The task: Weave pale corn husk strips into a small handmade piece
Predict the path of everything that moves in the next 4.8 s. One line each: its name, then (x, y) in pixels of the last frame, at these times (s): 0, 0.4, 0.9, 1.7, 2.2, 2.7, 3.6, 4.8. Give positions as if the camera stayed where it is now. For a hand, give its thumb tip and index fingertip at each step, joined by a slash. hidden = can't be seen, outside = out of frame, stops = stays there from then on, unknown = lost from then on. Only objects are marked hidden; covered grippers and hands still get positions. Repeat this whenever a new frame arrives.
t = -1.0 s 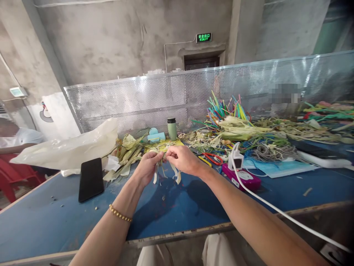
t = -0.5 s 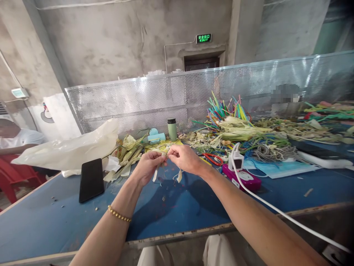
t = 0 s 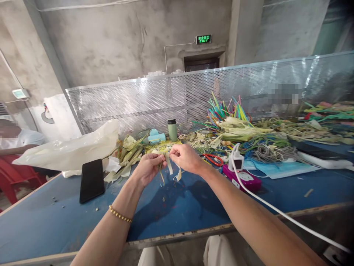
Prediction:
left hand: (168, 158)/(165, 160) (167, 156)/(166, 158) (168, 155)/(166, 160) (169, 157)/(167, 162) (173, 162)/(173, 166) (170, 160)/(171, 164) (170, 164)/(168, 166) (170, 156)/(163, 161)
right hand: (174, 157)/(173, 159) (169, 156)/(171, 160) (170, 154)/(171, 158) (170, 156)/(169, 158) (165, 157)/(167, 160) (167, 156)/(173, 159) (169, 153)/(173, 157) (168, 159)/(170, 160)

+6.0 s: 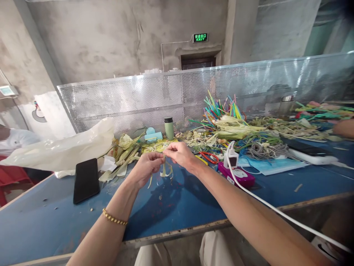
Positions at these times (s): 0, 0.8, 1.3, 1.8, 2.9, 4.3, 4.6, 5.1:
left hand: (167, 159)/(164, 161) (168, 165)/(164, 166) (168, 157)/(166, 165) (169, 163)/(164, 167) (163, 159)/(163, 159) (166, 157)/(157, 164) (166, 157)/(159, 163) (164, 160)/(164, 166)

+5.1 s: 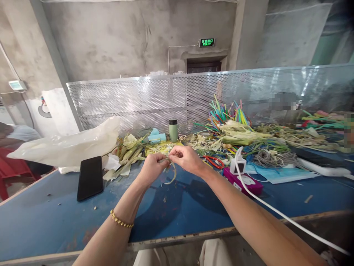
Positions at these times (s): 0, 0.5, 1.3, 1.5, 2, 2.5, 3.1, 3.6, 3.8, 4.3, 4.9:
left hand: (170, 162)/(169, 168) (171, 157)/(169, 164) (171, 157)/(168, 161) (171, 158)/(169, 161) (171, 158)/(168, 161) (171, 157)/(167, 161) (172, 159)/(169, 162) (171, 163)/(167, 166) stops
right hand: (171, 158)/(171, 160) (172, 152)/(171, 153) (171, 156)/(172, 159) (172, 156)/(171, 157) (172, 158)/(169, 158) (172, 157)/(169, 158) (170, 155)/(170, 160) (171, 161)/(173, 163) stops

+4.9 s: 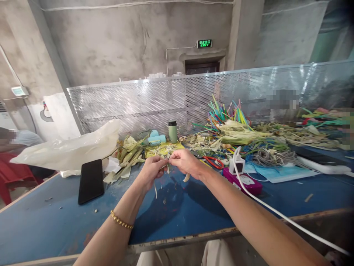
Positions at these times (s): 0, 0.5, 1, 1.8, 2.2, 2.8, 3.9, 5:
left hand: (171, 160)/(165, 166) (171, 159)/(165, 165) (169, 160)/(164, 162) (168, 160)/(167, 163) (168, 163)/(169, 166) (171, 161)/(168, 166) (173, 162)/(168, 166) (177, 163)/(173, 166)
right hand: (169, 162)/(171, 164) (169, 160)/(172, 162) (168, 158)/(168, 157) (172, 154)/(175, 161) (171, 162)/(171, 163) (173, 163)/(172, 160) (167, 158)/(170, 162) (168, 154)/(171, 158)

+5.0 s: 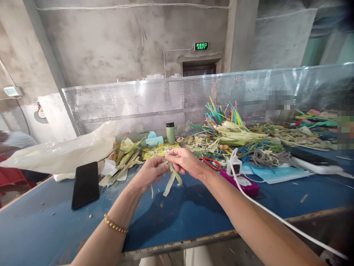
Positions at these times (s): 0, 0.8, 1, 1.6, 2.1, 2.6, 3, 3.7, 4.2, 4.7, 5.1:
left hand: (174, 165)/(170, 168) (171, 162)/(166, 167) (170, 162)/(165, 166) (170, 163)/(166, 166) (169, 165)/(166, 167) (173, 163)/(171, 168) (173, 164)/(168, 168) (175, 166)/(170, 169) (172, 164)/(169, 159) (168, 163)/(165, 170) (169, 165)/(169, 164)
right hand: (165, 156)/(168, 160) (167, 164)/(171, 166) (167, 164)/(171, 166) (171, 167)/(172, 168) (171, 166)/(173, 167) (167, 159)/(171, 162) (167, 160)/(172, 163) (167, 161)/(170, 164) (166, 163)/(169, 165) (169, 163)/(172, 164) (170, 158)/(175, 159)

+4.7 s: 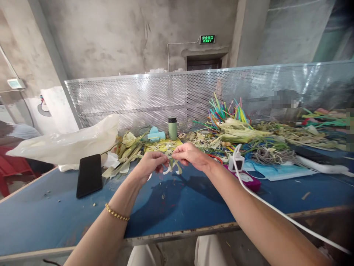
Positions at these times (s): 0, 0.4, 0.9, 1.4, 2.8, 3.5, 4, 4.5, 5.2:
left hand: (171, 157)/(167, 164) (172, 159)/(171, 158) (176, 158)/(172, 161) (174, 159)/(171, 157) (175, 160)/(174, 161) (169, 155)/(166, 154) (169, 156)/(167, 154) (170, 156)/(168, 155) (166, 154)/(167, 150)
right hand: (171, 157)/(174, 158) (173, 152)/(177, 154) (170, 153)/(175, 158) (170, 150)/(178, 160) (173, 146)/(175, 145) (166, 153)/(166, 153) (169, 151)/(166, 152) (169, 152)/(166, 155) (170, 151)/(165, 152)

